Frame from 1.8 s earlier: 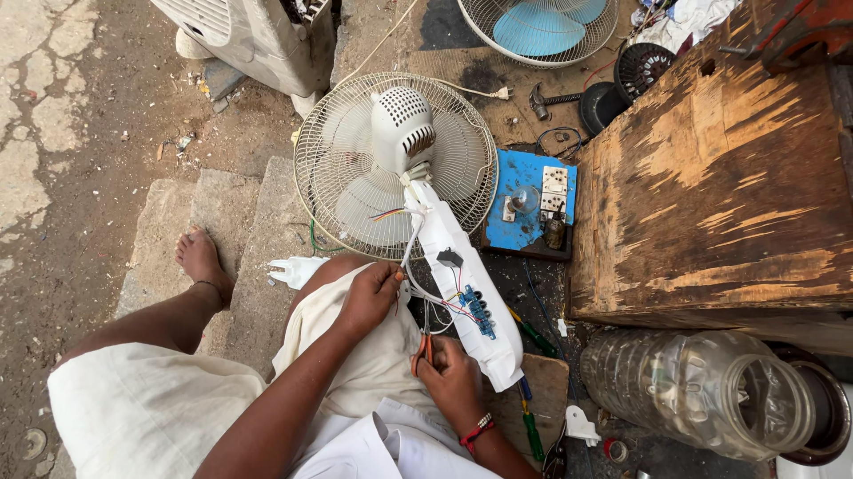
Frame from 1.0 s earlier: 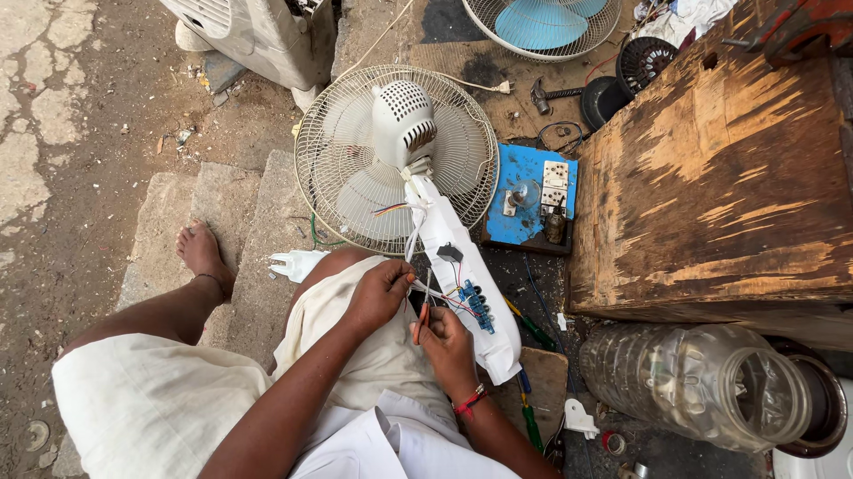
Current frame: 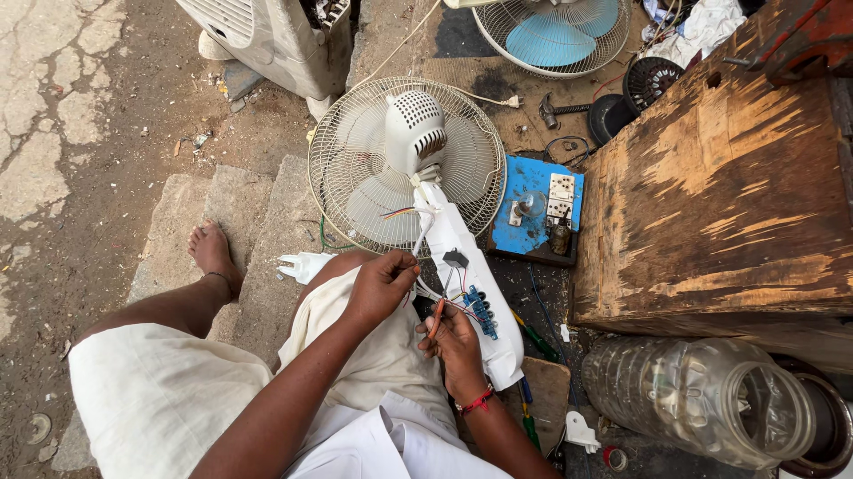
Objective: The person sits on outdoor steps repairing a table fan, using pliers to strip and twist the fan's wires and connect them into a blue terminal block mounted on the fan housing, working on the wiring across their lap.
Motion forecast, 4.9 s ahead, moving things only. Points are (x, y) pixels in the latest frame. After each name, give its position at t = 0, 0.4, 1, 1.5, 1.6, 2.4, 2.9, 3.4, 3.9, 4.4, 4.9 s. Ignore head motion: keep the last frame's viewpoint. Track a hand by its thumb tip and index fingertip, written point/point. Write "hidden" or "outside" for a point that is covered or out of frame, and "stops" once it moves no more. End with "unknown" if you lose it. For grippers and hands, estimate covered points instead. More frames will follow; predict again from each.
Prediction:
orange-handled scissors: (440, 305) (439, 305) (469, 294) (466, 290) (464, 290) (475, 273) (477, 278) (462, 270) (461, 281) (435, 293) (433, 293)
left hand: (416, 272)/(415, 267) (410, 270)/(413, 267) (398, 260)/(413, 258) (416, 281)/(422, 265) (418, 282)/(424, 267) (418, 291)/(427, 263) (425, 284)/(428, 277) (433, 288)/(434, 280) (430, 271)/(430, 267) (430, 274)/(429, 270) (426, 279)/(428, 273)
right hand: (433, 318)/(432, 311) (431, 319)/(430, 312) (457, 313)/(457, 298) (455, 309)/(455, 292) (453, 310)/(453, 292) (465, 290)/(462, 280) (466, 291)/(467, 279) (450, 283)/(459, 270) (448, 299)/(455, 285) (423, 317)/(434, 296) (416, 314)/(434, 299)

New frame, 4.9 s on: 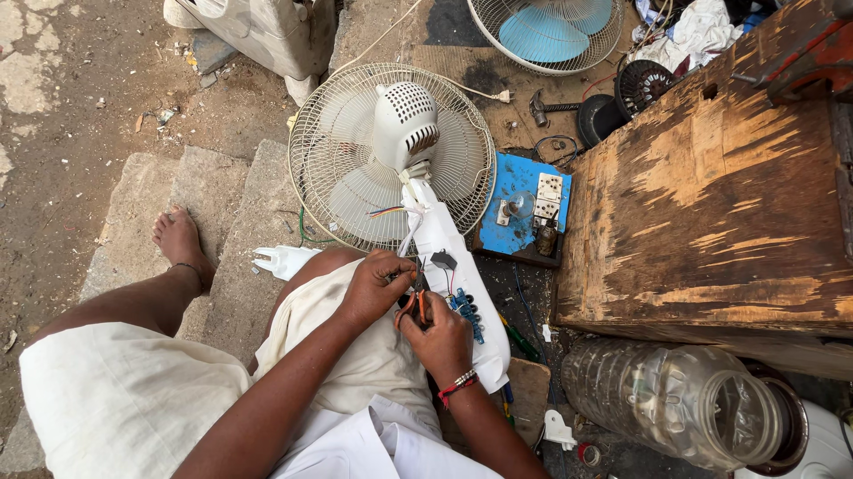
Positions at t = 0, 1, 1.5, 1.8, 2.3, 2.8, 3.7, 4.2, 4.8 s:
orange-handled scissors: (418, 293) (410, 311) (411, 303) (409, 296) (408, 308) (416, 315) (415, 330) (405, 293) (416, 336)
left hand: (411, 278)/(413, 272) (399, 271)/(398, 270) (404, 278)/(404, 275) (404, 281)/(406, 277) (401, 282)/(401, 279) (404, 277)/(403, 274) (402, 270)/(400, 267) stops
right hand: (400, 315)/(419, 299) (401, 334)/(415, 325) (397, 330)/(413, 313) (396, 318)/(417, 299) (395, 328)/(410, 320) (402, 338)/(417, 326) (402, 355)/(415, 343) (394, 318)/(412, 306) (403, 359)/(415, 349)

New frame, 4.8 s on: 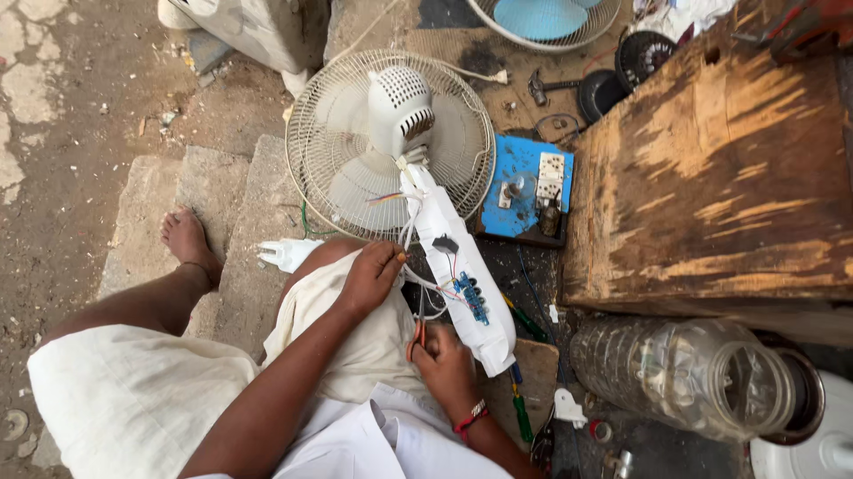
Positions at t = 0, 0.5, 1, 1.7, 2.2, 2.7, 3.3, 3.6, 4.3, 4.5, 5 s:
orange-handled scissors: (421, 323) (409, 281) (408, 303) (411, 284) (420, 317) (437, 263) (430, 249) (434, 258) (415, 285) (414, 286) (427, 321)
left hand: (399, 257)/(398, 257) (403, 264)/(402, 261) (393, 256)/(393, 255) (405, 263)/(402, 261) (389, 250)/(390, 253) (404, 264)/(405, 262) (405, 277)/(406, 273) (405, 271)/(405, 266) (406, 269)/(403, 267) stops
right hand: (410, 346)/(421, 336) (398, 307)/(415, 291) (402, 328)/(413, 322) (402, 309)/(417, 291) (408, 336)/(420, 332) (426, 275)/(432, 261) (421, 266)/(431, 247) (426, 276)/(433, 258) (408, 309)/(424, 287) (406, 309)/(422, 290) (417, 343)/(426, 330)

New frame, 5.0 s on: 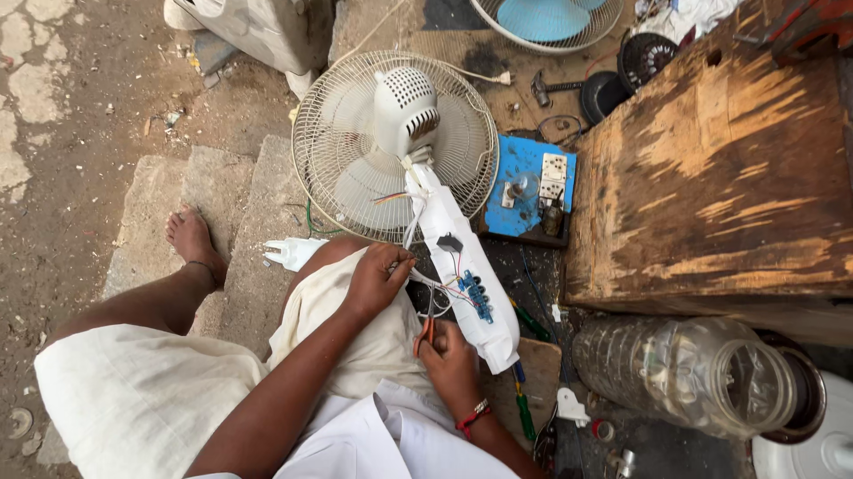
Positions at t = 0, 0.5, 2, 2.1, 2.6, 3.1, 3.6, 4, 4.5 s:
orange-handled scissors: (429, 321) (433, 287) (465, 258) (465, 259) (466, 264) (471, 261) (464, 266) (425, 287) (421, 279)
left hand: (408, 262)/(405, 261) (409, 255)/(412, 252) (406, 249)/(413, 248) (405, 248)/(411, 248) (406, 247)/(413, 249) (423, 267)/(424, 257) (426, 265)/(425, 260) (414, 256)/(415, 254) (415, 258)/(420, 254)
right hand: (419, 342)/(428, 329) (423, 304)/(427, 291) (447, 274)/(458, 258) (448, 275)/(458, 259) (453, 280)/(455, 269) (460, 275)/(460, 262) (450, 288)/(453, 271) (420, 314)/(429, 291) (407, 301)/(429, 278)

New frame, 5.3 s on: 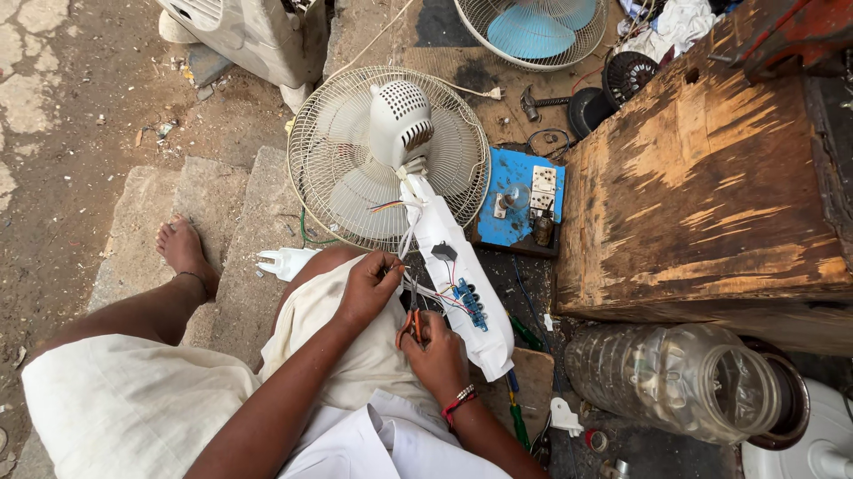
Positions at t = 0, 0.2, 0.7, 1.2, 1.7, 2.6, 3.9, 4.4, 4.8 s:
orange-handled scissors: (413, 311) (408, 294) (404, 298) (406, 289) (414, 325) (417, 317) (411, 302) (410, 296) (413, 294)
right hand: (403, 336)/(416, 320) (399, 318)/(411, 302) (398, 321)/(407, 303) (397, 312)/(413, 294) (403, 344)/(414, 335) (405, 337)/(416, 330) (403, 327)/(416, 309) (404, 315)/(418, 303) (408, 322)/(421, 298)

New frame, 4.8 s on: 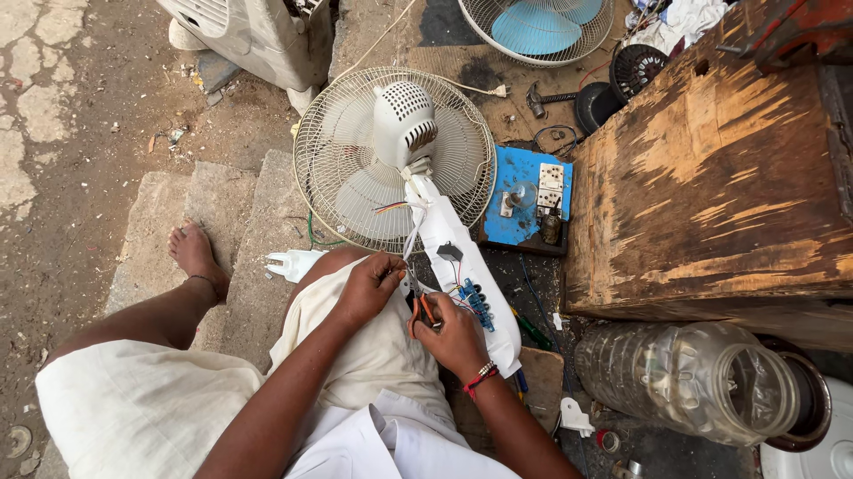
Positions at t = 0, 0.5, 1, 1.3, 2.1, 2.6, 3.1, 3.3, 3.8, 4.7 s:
orange-handled scissors: (418, 297) (414, 292) (437, 329) (410, 303) (414, 312) (407, 291) (413, 309) (424, 330) (409, 289) (408, 289)
right hand: (414, 325)/(427, 301) (407, 319)/(421, 299) (423, 340)/(428, 329) (403, 329)/(415, 309) (408, 335)/(417, 326) (399, 318)/(414, 295) (410, 333)/(419, 324) (415, 350)/(422, 337) (402, 314)/(416, 291) (402, 315)/(415, 292)

